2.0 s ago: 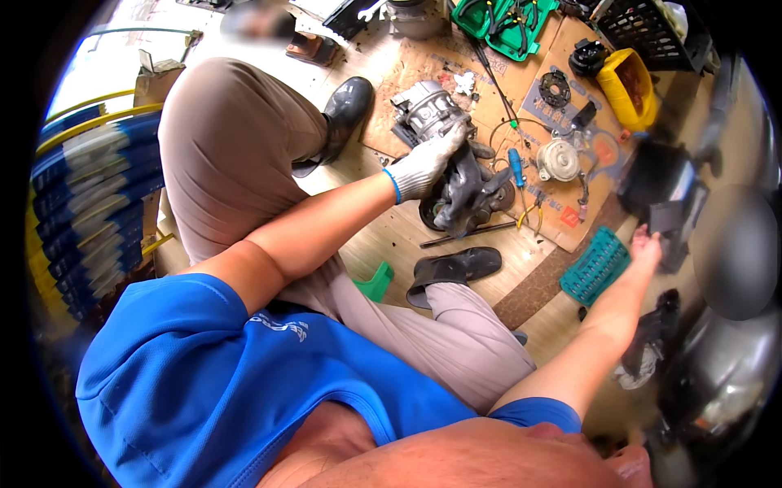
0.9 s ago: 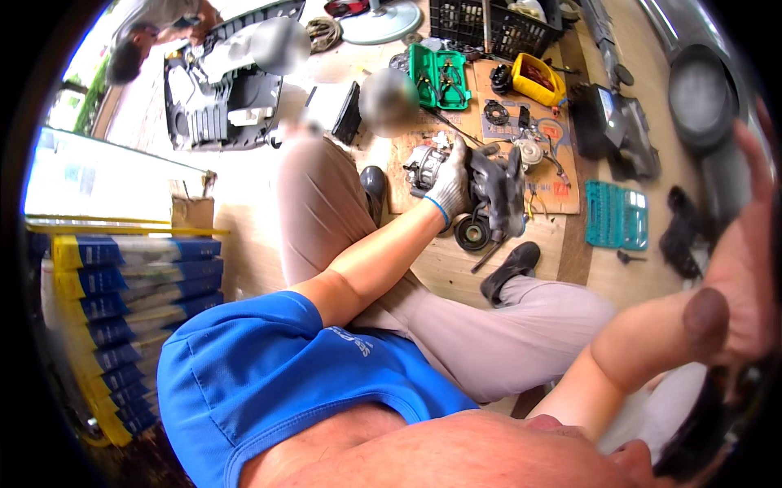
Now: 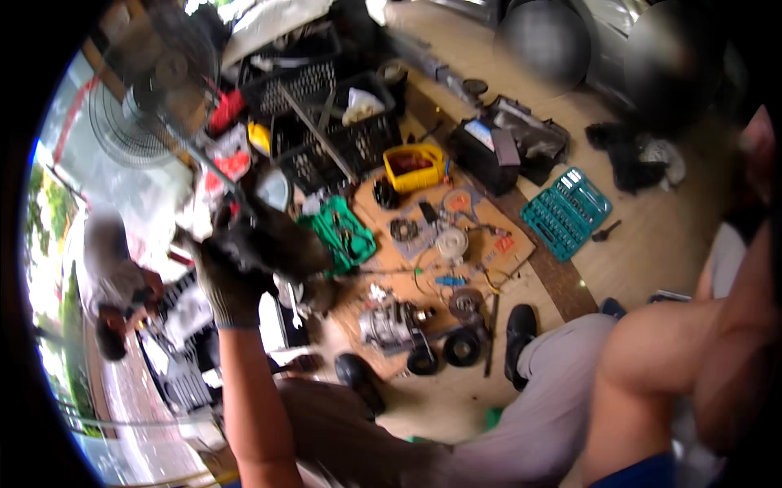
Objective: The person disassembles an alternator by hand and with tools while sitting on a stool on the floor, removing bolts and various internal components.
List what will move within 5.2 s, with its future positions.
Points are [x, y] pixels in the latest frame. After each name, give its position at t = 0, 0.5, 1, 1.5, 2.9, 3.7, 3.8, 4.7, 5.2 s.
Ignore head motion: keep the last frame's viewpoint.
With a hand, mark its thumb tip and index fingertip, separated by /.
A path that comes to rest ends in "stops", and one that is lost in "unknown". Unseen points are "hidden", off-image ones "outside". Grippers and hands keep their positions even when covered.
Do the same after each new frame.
left hand: [189, 236]/[229, 204] [192, 227]/[246, 193] [223, 229]/[296, 193] [297, 216]/[335, 215] [384, 267]/[383, 266] [406, 294]/[404, 285] [404, 294]/[403, 284] [441, 311]/[436, 298] [437, 317]/[431, 306]
right hand: [624, 373]/[601, 317] [516, 447]/[435, 345] [417, 249]/[404, 258] [438, 230]/[429, 222] [413, 241]/[395, 232] [375, 249]/[347, 249] [376, 243]/[355, 242] [400, 192]/[375, 210] [410, 191]/[382, 206]

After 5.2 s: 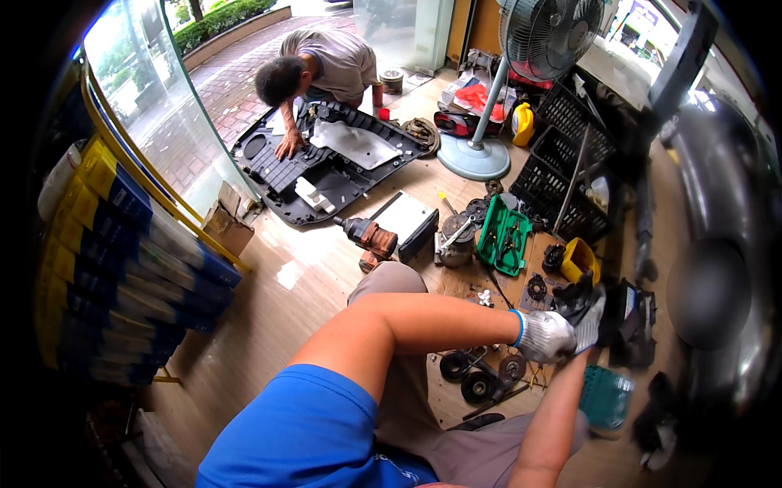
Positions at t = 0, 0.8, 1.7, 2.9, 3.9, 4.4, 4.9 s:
left hand: [558, 361]/[558, 352] [590, 355]/[587, 344] [570, 378]/[568, 360] [583, 369]/[568, 360] [603, 340]/[587, 337] [587, 377]/[578, 365] [599, 338]/[583, 327]
right hand: [605, 286]/[585, 272] [631, 291]/[608, 279] [668, 313]/[667, 266] [595, 294]/[605, 284] [649, 311]/[650, 298] [669, 330]/[659, 292] [643, 300]/[634, 288]

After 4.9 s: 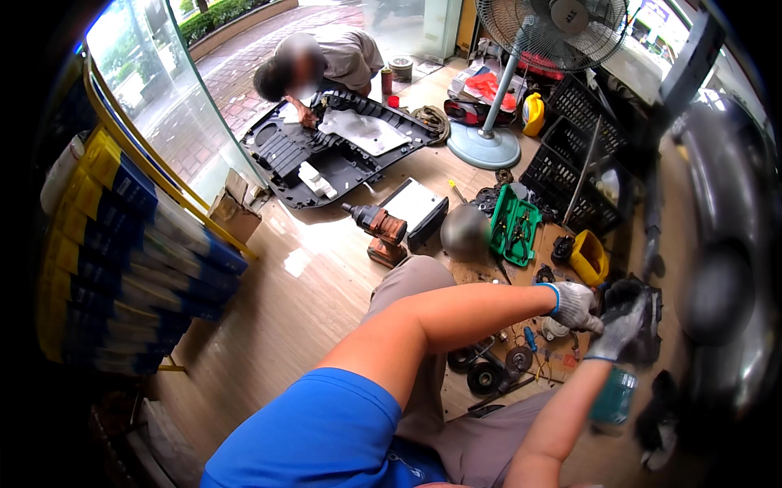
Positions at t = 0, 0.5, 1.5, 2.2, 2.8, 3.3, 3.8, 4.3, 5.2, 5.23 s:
L-shaped metal socket wrench: hidden hidden hidden hidden [525, 376] [481, 347] [482, 352] [487, 351] stops
left hand: [600, 330]/[583, 318] [593, 342]/[580, 335] [593, 224]/[596, 220] [614, 206]/[620, 207] [576, 207]/[564, 200] [525, 287]/[516, 267] [487, 305]/[485, 294] [491, 303]/[480, 294] [496, 319]/[500, 299] [496, 321]/[501, 299]
right hand: [642, 292]/[634, 280] [622, 286]/[618, 279] [572, 287]/[562, 271] [581, 285]/[579, 271] [522, 376]/[526, 381] [474, 346]/[475, 355] stops

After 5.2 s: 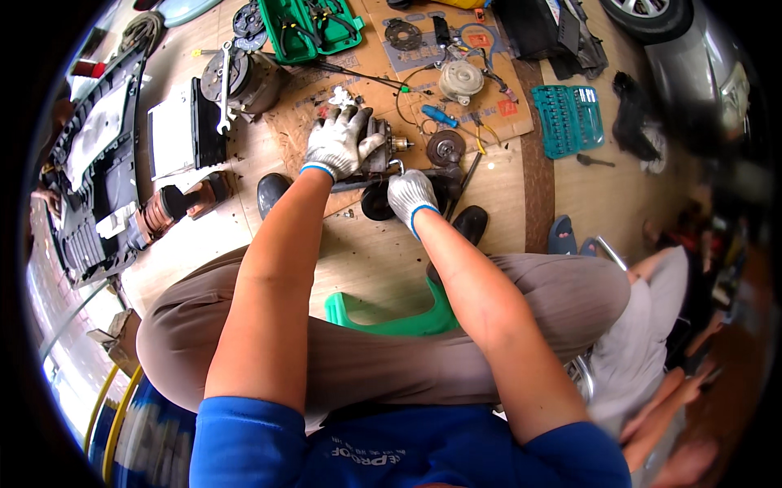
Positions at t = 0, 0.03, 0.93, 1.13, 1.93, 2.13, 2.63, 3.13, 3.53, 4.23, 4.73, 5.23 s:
L-shaped metal socket wrench: [401, 171] [401, 170] [416, 164] [418, 163] [399, 167] [400, 165] [398, 167] [395, 170] [395, 157] [405, 139] [399, 126] [401, 124]
left hand: [379, 137]/[363, 107] [382, 139]/[365, 106] [386, 157]/[368, 103] [387, 157]/[369, 103] [386, 156]/[367, 105] [386, 155]/[368, 104] [385, 157]/[367, 103] [390, 147]/[355, 110] [388, 129]/[351, 105] [383, 157]/[359, 94] [384, 153]/[355, 100] [380, 134]/[354, 107]
right hand: [394, 188]/[397, 187] [392, 187]/[394, 187] [412, 170]/[413, 165] [411, 167]/[413, 167] [400, 163]/[391, 170] [398, 162]/[396, 172] [393, 167]/[394, 176] [391, 165]/[399, 173] [398, 150]/[403, 153] [404, 144]/[399, 135] [395, 131]/[391, 132] [397, 127]/[397, 126]

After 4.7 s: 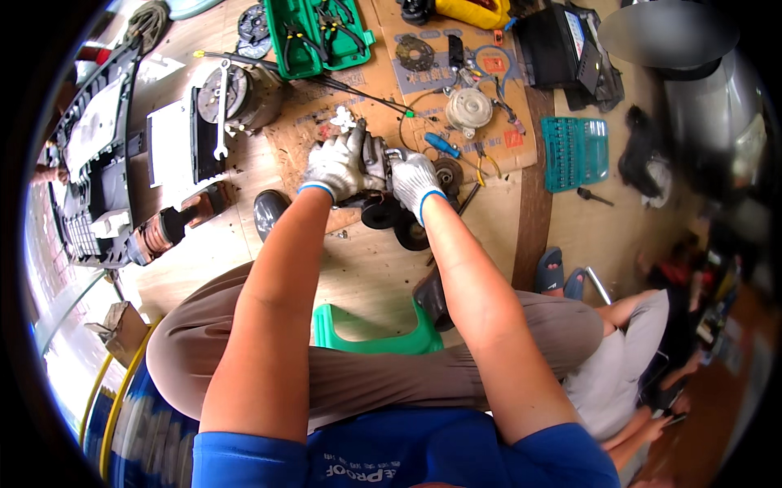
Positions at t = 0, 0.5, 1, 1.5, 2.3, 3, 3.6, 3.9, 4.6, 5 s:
silver metal alternator body: [364, 165] [363, 164] [363, 164] [365, 165] [362, 166] [362, 166] [363, 161] [363, 149] [361, 165] [360, 165]
L-shaped metal socket wrench: [398, 156] [400, 156] [399, 154] [402, 158] [400, 157] [398, 158] [389, 154] [389, 141] [384, 152] [400, 143]
left hand: [380, 186]/[356, 127] [377, 167]/[355, 134] [379, 165]/[354, 137] [381, 165]/[357, 138] [378, 166]/[353, 136] [379, 166]/[355, 134] [378, 137]/[348, 136] [374, 134]/[345, 122] [368, 140]/[341, 140] [372, 177]/[337, 130]
right hand: [394, 162]/[390, 161] [395, 159]/[397, 157] [403, 174]/[404, 174] [398, 161]/[401, 156] [394, 158]/[392, 157] [393, 167]/[399, 149] [385, 155]/[394, 149] [385, 151]/[394, 141] [382, 162]/[388, 145] [396, 152]/[399, 138]

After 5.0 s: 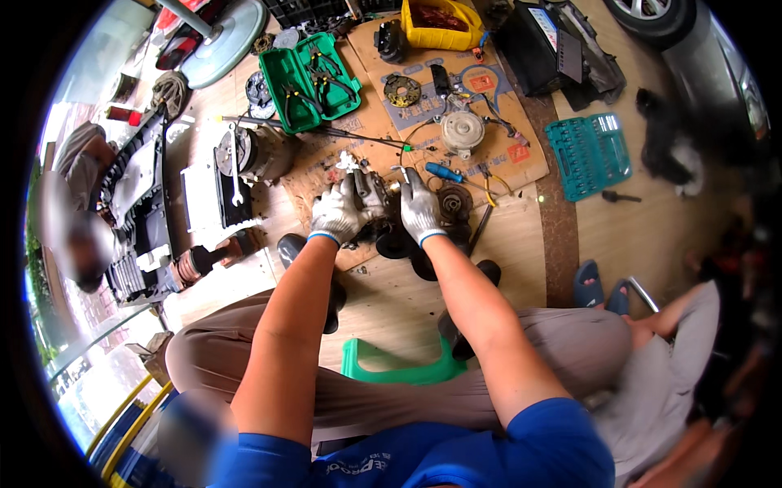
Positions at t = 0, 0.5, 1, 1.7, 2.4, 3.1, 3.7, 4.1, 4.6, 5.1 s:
L-shaped metal socket wrench: [404, 176] [400, 182] [400, 182] [404, 193] [400, 184] [398, 185] [403, 188] [403, 191] [409, 218] [403, 220]
left hand: [379, 209]/[342, 171] [385, 216]/[352, 177] [382, 197]/[354, 176] [378, 194]/[357, 172] [377, 196]/[355, 171] [377, 196]/[356, 172] [379, 194]/[358, 170] [375, 194]/[355, 172] [368, 193]/[349, 171] [369, 196]/[349, 172]
right hand: [401, 184]/[403, 171] [400, 196]/[406, 196] [394, 187]/[405, 192] [397, 198]/[407, 192] [405, 188]/[403, 184] [399, 204]/[401, 203] [403, 203]/[408, 178] [408, 192]/[412, 178] [410, 223]/[412, 221] [403, 231]/[409, 228]

